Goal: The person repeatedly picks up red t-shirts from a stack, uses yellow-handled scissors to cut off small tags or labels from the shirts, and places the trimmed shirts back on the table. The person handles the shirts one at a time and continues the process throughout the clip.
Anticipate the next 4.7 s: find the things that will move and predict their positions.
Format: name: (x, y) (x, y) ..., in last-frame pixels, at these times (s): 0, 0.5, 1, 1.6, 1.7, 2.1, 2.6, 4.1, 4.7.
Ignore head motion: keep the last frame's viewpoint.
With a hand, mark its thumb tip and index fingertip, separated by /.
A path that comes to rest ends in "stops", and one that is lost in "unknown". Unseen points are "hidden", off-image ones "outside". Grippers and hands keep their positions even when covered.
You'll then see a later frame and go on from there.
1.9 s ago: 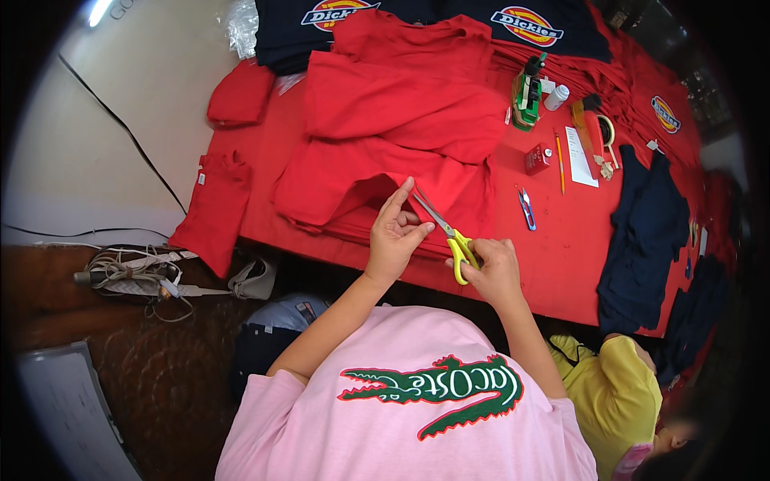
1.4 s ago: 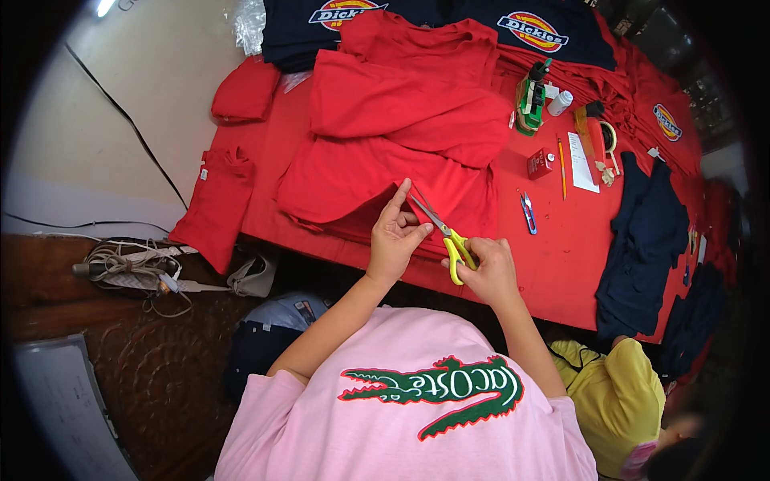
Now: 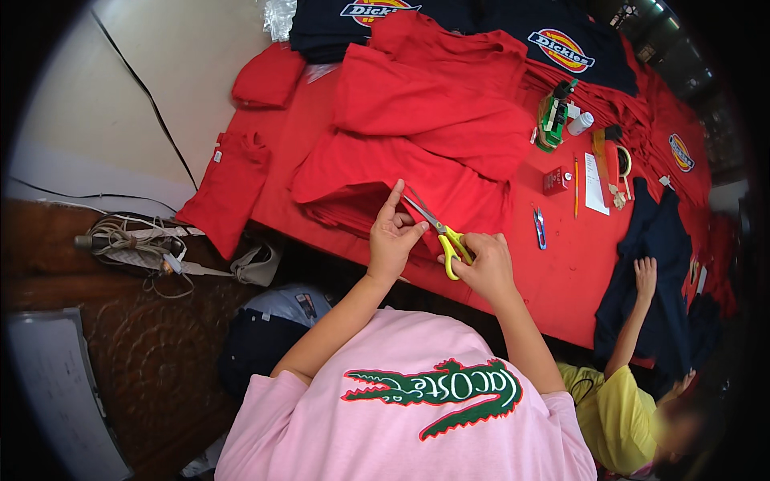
yellow-handled scissors: (443, 232) (435, 232) (429, 231) (423, 228) (427, 227) (499, 224) (459, 222) (512, 253) (544, 221)
red t-shirt: (397, 178) (399, 179) (395, 182) (395, 182) (397, 182) (392, 194) (390, 193) (405, 201) (432, 116)
left hand: (427, 227)/(402, 182) (410, 218)/(386, 179) (398, 214)/(374, 180) (400, 221)/(371, 185) (401, 225)/(372, 191) (371, 236)/(360, 224) (304, 196)/(294, 187) (295, 181)/(296, 172) (401, 222)/(407, 216)
right hand: (448, 257)/(466, 255) (440, 257)/(461, 254) (435, 255)/(455, 254) (431, 251)/(449, 250) (434, 250)/(450, 249) (491, 247)/(493, 238) (458, 249)/(464, 243) (495, 274)/(501, 268) (529, 232)/(526, 235)

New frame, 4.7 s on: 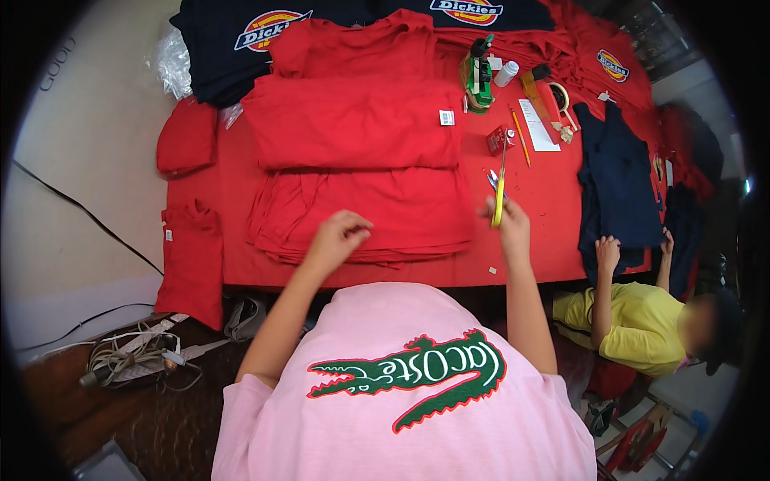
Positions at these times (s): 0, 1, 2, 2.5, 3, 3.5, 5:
yellow-handled scissors: (500, 183) (479, 224) (436, 224) (442, 227) (440, 227) (439, 228) (421, 230)
red t-shirt: (363, 210) (372, 204) (376, 201) (374, 202) (370, 203) (367, 200) (362, 201)
left hand: (365, 235)/(368, 227) (414, 225)/(413, 215) (409, 220)/(394, 173) (417, 221)/(394, 171) (419, 222)/(394, 172) (416, 221)/(387, 177) (404, 229)/(367, 188)
right hand: (490, 199)/(487, 202) (474, 246)/(475, 244) (449, 251)/(458, 232) (453, 253)/(463, 247) (450, 253)/(465, 245) (449, 254)/(465, 248) (432, 258)/(447, 249)

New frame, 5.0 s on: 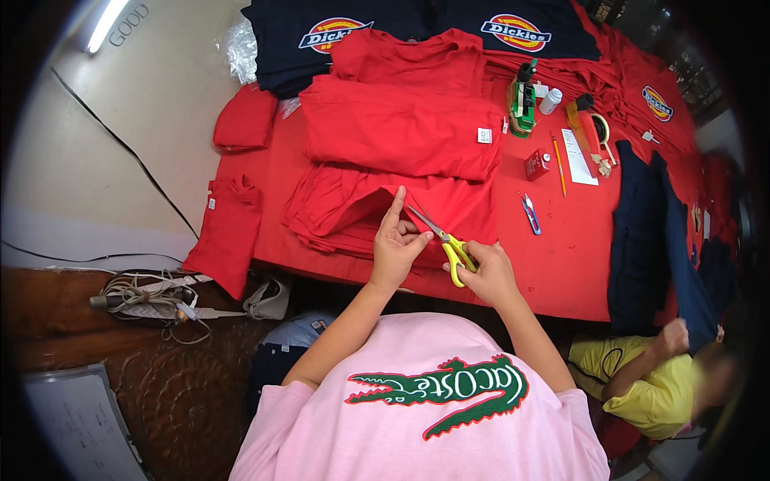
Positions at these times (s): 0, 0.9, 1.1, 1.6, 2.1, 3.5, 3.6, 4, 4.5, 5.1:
yellow-handled scissors: (446, 239) (440, 240) (436, 240) (435, 238) (426, 235) (411, 233) (412, 234) (440, 218) (515, 232) (494, 213)
red t-shirt: (395, 202) (390, 200) (390, 200) (388, 202) (388, 202) (385, 205) (384, 205) (383, 212) (398, 219) (399, 208)
left hand: (430, 234)/(401, 190) (415, 230)/(387, 192) (412, 228)/(382, 190) (408, 227)/(377, 190) (407, 232)/(378, 193) (389, 226)/(358, 194) (383, 222)/(355, 195) (401, 251)/(392, 230) (348, 241)/(338, 239) (344, 226)/(313, 186)
right hand: (452, 269)/(469, 263) (449, 265)/(464, 264) (443, 268)/(460, 264) (444, 264)/(456, 260) (440, 258)/(451, 255) (425, 252)/(436, 250) (427, 254)/(436, 251) (446, 239)/(456, 219) (514, 257)/(519, 246) (482, 237)/(493, 234)

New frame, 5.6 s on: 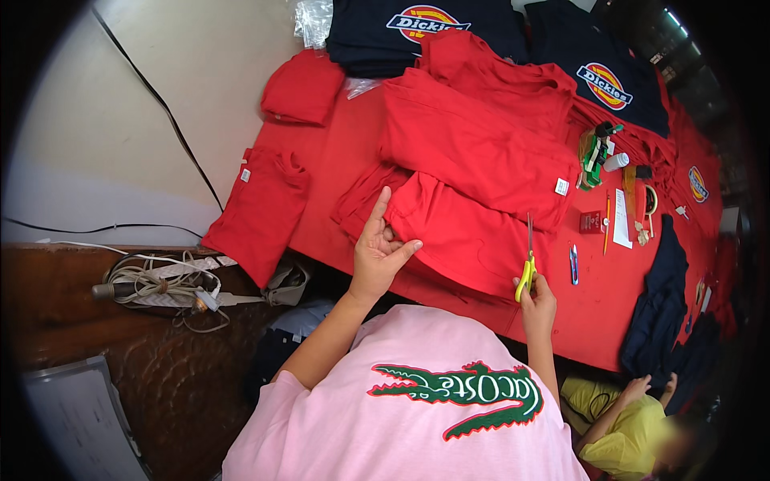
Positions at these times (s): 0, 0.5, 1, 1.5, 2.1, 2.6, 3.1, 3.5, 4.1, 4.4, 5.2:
yellow-handled scissors: (529, 259) (512, 259) (512, 266) (574, 272) (545, 297) (554, 374) (550, 298) (577, 271) (527, 202) (559, 209) (594, 296)
red t-shirt: (462, 234) (466, 237) (466, 237) (457, 238) (453, 243) (452, 239) (449, 247) (458, 244) (480, 146) (474, 145) (482, 151)
left hand: (419, 246)/(386, 187) (420, 233)/(406, 192) (425, 240)/(405, 188) (369, 217)/(360, 199) (336, 219)/(335, 222) (342, 221)/(339, 230) (310, 217)/(320, 227) (330, 191)/(337, 193) (445, 192)/(466, 158) (411, 171)/(421, 145) (300, 192)/(300, 203)
right hand: (516, 280)/(527, 279) (501, 285)/(515, 288) (500, 286)/(516, 290) (554, 283)/(556, 293) (535, 317)/(539, 314) (546, 395)/(551, 400) (533, 315)/(539, 313) (559, 287)/(560, 287) (522, 215)/(539, 203) (544, 224)/(547, 224) (568, 303)/(575, 300)

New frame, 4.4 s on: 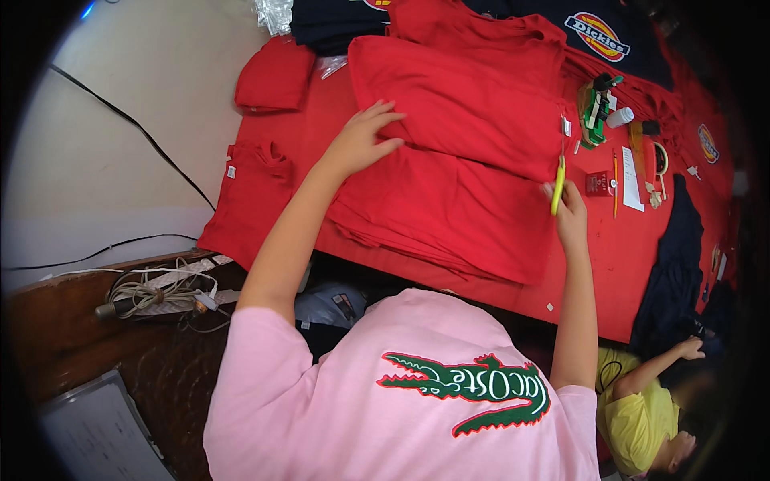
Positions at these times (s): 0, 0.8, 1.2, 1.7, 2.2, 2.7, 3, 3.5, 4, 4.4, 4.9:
yellow-handled scissors: (561, 171) (604, 267) (539, 280) (565, 270) (519, 269) (505, 263) (506, 264) (506, 260) (503, 257) (502, 260) (497, 255)
left hand: (393, 144)/(400, 115) (279, 183)/(282, 193) (380, 235)/(377, 221) (438, 269)/(436, 264) (440, 232)/(437, 222) (473, 238)/(473, 206) (484, 249)/(474, 198) (485, 248)/(476, 194) (483, 245)/(474, 194) (471, 235)/(460, 191) (475, 242)/(460, 197)
right hand: (545, 188)/(550, 187) (577, 275)/(584, 271) (532, 297)/(530, 295) (553, 288)/(549, 288) (516, 293)/(521, 295) (509, 294)/(522, 283) (505, 295)/(523, 283) (507, 288)/(524, 288) (506, 286)/(521, 279) (507, 288)/(516, 282) (505, 284)/(513, 279)

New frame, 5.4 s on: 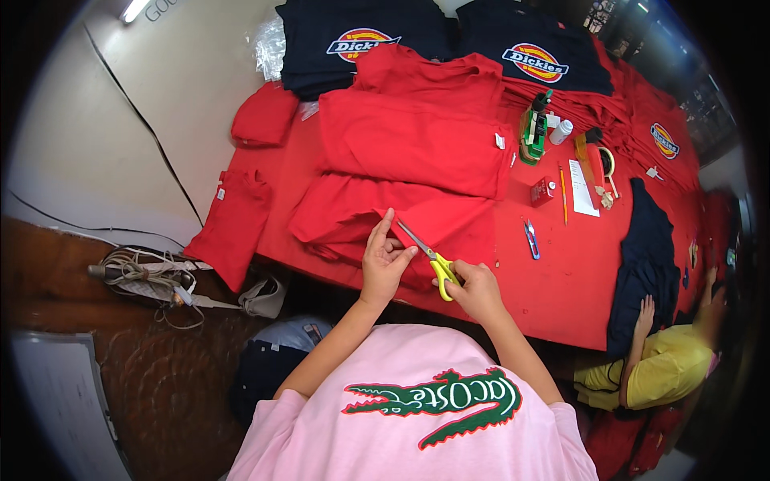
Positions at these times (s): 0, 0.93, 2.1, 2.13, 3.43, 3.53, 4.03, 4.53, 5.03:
yellow-handled scissors: (434, 257) (431, 260) (365, 244) (363, 241) (355, 232) (354, 232) (348, 225) (372, 216) (363, 229)
red t-shirt: (395, 216) (389, 220) (384, 221) (383, 219) (377, 218) (378, 217) (378, 214) (377, 215) (387, 216)
left hand: (413, 249)/(392, 209) (403, 251)/(382, 215) (329, 234)/(315, 212) (328, 233)/(314, 210) (323, 219)/(307, 198) (316, 215)/(306, 199) (311, 213)/(307, 203) (319, 216)/(308, 199) (329, 216)/(318, 198)
right hand: (443, 283)/(456, 280) (435, 281)/(447, 287) (378, 265)/(388, 251) (376, 264)/(386, 249) (362, 252)/(376, 244) (362, 253)/(376, 245) (355, 245)/(368, 233) (373, 238)/(383, 237) (371, 251)/(383, 239)

